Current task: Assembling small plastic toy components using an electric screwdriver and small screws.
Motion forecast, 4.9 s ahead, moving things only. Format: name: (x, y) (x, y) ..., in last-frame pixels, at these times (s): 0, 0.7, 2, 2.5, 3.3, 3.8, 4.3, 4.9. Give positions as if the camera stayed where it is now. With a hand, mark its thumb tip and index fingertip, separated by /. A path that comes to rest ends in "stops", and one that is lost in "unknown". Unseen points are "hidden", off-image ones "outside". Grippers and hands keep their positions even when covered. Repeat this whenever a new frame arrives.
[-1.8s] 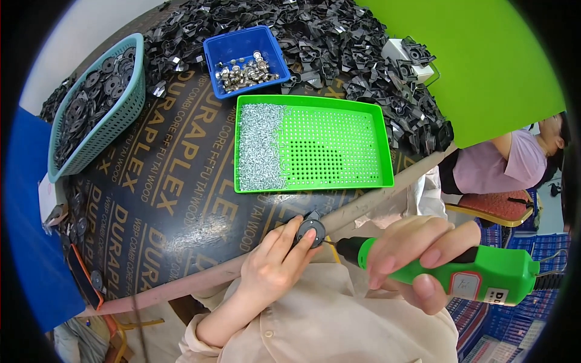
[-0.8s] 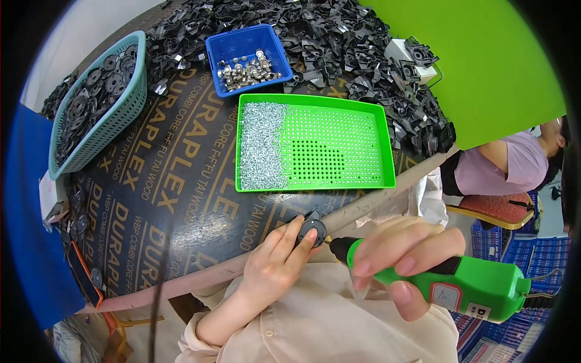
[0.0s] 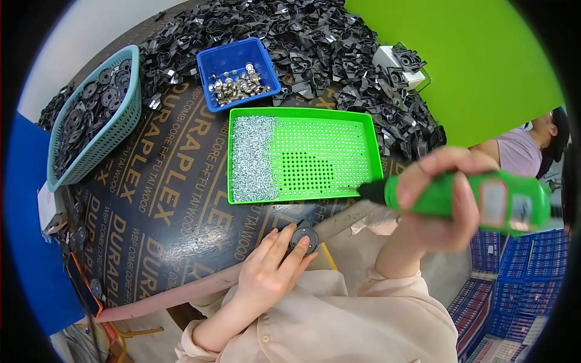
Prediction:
green electric screwdriver: (458, 197) (436, 167) (425, 266) (448, 203) (427, 126) (410, 119) (427, 223) (410, 240)
black round plastic toy part: (95, 288) (95, 288) (95, 288) (95, 288) (272, 235) (292, 236) (293, 232) (293, 238)
left hand: (308, 254)/(305, 240) (307, 253)/(306, 235) (297, 257)/(293, 242) (135, 325)/(120, 313) (260, 258)/(273, 242) (297, 255)/(299, 238) (296, 250)/(294, 234) (296, 253)/(294, 239)
right hand: (456, 189)/(463, 164) (416, 150)/(414, 130) (432, 300)/(447, 235) (467, 216)/(464, 148) (416, 107)/(417, 93) (387, 102)/(387, 88) (431, 230)/(445, 182) (369, 252)/(382, 217)

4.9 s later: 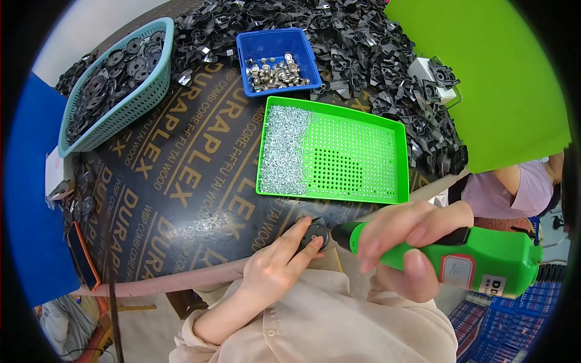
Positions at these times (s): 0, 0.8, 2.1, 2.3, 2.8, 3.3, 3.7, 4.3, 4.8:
green electric screwdriver: (445, 253) (440, 124) (451, 269) (475, 180) (462, 162) (470, 243) (435, 269) (434, 277) (471, 229)
left hand: (314, 251)/(314, 237) (315, 252)/(315, 239) (313, 252)/(313, 237) (313, 253)/(314, 236) (312, 254)/(313, 236) (314, 250)/(313, 238) (315, 251)/(313, 238) (307, 254)/(306, 239) (119, 278)/(110, 258)
right hand: (406, 261)/(422, 229) (421, 102)/(421, 87) (450, 288)/(470, 255) (482, 168)/(482, 144) (454, 140)/(456, 128) (490, 238)/(499, 202) (396, 282)/(424, 242) (419, 305)/(448, 253) (486, 229)/(491, 198)

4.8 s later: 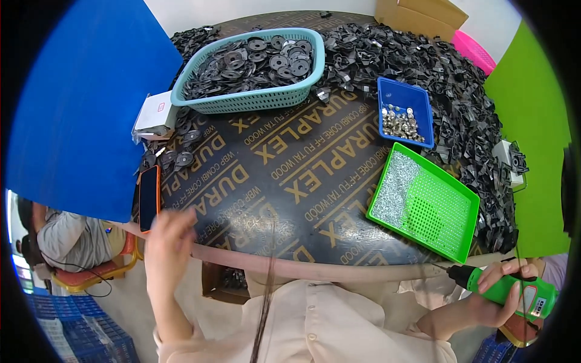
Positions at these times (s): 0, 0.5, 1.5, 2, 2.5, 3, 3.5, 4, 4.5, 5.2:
green electric screwdriver: (504, 289) (522, 270) (514, 227) (489, 293) (494, 292) (513, 229) (516, 240) (485, 309) (479, 315) (512, 241)
black round plastic toy part: (184, 159) (227, 181) (390, 269) stops
left hand: (187, 235)/(190, 214) (216, 194)/(224, 176) (376, 282)/(395, 265) (381, 282)/(391, 267) stops
right hand: (514, 291)/(523, 269) (531, 264)/(537, 244) (516, 210)/(518, 197) (477, 296)/(497, 278) (475, 300)/(494, 280) (511, 212)/(515, 200) (520, 222)/(524, 211) (469, 314)/(490, 294) (442, 316)/(469, 299) (511, 223)/(517, 215)

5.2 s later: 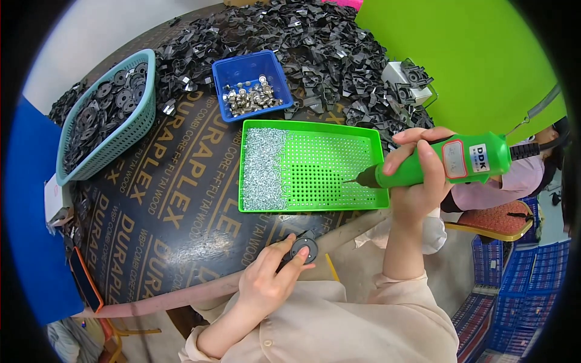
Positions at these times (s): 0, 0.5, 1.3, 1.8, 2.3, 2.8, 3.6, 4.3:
green electric screwdriver: (436, 163) (435, 162) (410, 265) (414, 284) (448, 231) (464, 195) (419, 133) (419, 246)
black round plastic toy part: hidden hidden hidden hidden (81, 210) (140, 227) (297, 251) (300, 249)
left hand: (304, 263)/(305, 249) (304, 264)/(306, 248) (306, 265)/(305, 249) (301, 271)/(303, 255) (106, 267)/(95, 246) (139, 230)/(140, 218) (301, 269)/(299, 254) (302, 266)/(299, 249)
right hand: (423, 144)/(429, 131) (423, 144)/(422, 130) (381, 276)/(401, 237) (402, 315)/(430, 263) (461, 229)/(462, 203) (479, 184)/(478, 157) (400, 115)/(400, 104) (413, 252)/(432, 215)

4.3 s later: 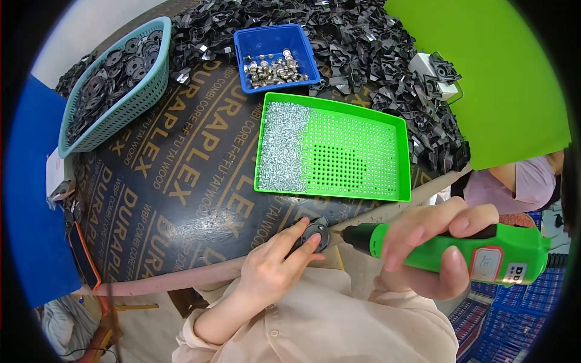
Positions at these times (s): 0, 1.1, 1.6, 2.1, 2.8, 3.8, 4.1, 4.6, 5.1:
green electric screwdriver: (449, 249) (453, 133) (450, 131) (458, 133) (443, 123) (428, 279) (433, 282) (466, 150) (457, 141)
right hand: (443, 254)/(466, 217) (439, 108)/(439, 92) (433, 106)/(433, 96) (445, 107)/(446, 91) (422, 99)/(425, 88) (395, 291)/(420, 249) (385, 301)/(410, 265) (458, 125)/(460, 112) (446, 117)/(446, 103)

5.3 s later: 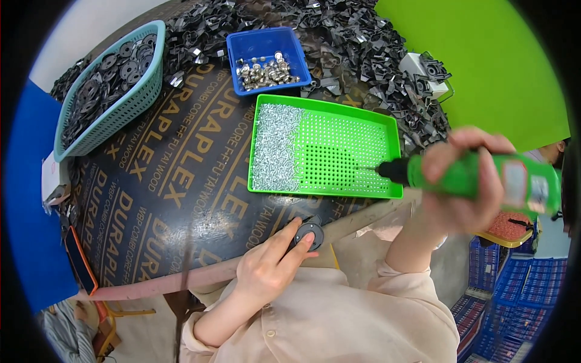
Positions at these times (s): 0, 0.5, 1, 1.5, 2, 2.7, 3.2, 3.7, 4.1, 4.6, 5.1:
green electric screwdriver: (472, 177) (444, 257) (444, 260) (443, 259) (432, 272) (460, 220) (468, 208) (494, 214) (466, 158) (457, 158) (484, 203)
black round plastic toy part: hidden hidden hidden hidden hidden (70, 219) (66, 217) (218, 241) (303, 244) (301, 243) (301, 239)
left hand: (308, 253)/(307, 235) (308, 252)/(309, 234) (309, 251)/(309, 233) (309, 253)/(310, 234) (309, 251)/(310, 234) (186, 334)/(175, 319) (78, 229)/(74, 209) (214, 252)/(221, 235) (297, 261)/(306, 242) (300, 262)/(304, 242) (304, 256)/(303, 238)
right hand: (489, 162)/(488, 131) (425, 272)/(444, 234) (421, 272)/(443, 237) (420, 271)/(444, 236) (404, 286)/(423, 253) (479, 253)/(479, 168) (493, 223)/(486, 160) (502, 211)/(500, 181) (463, 143)/(458, 124) (447, 143)/(443, 125) (498, 198)/(498, 163)

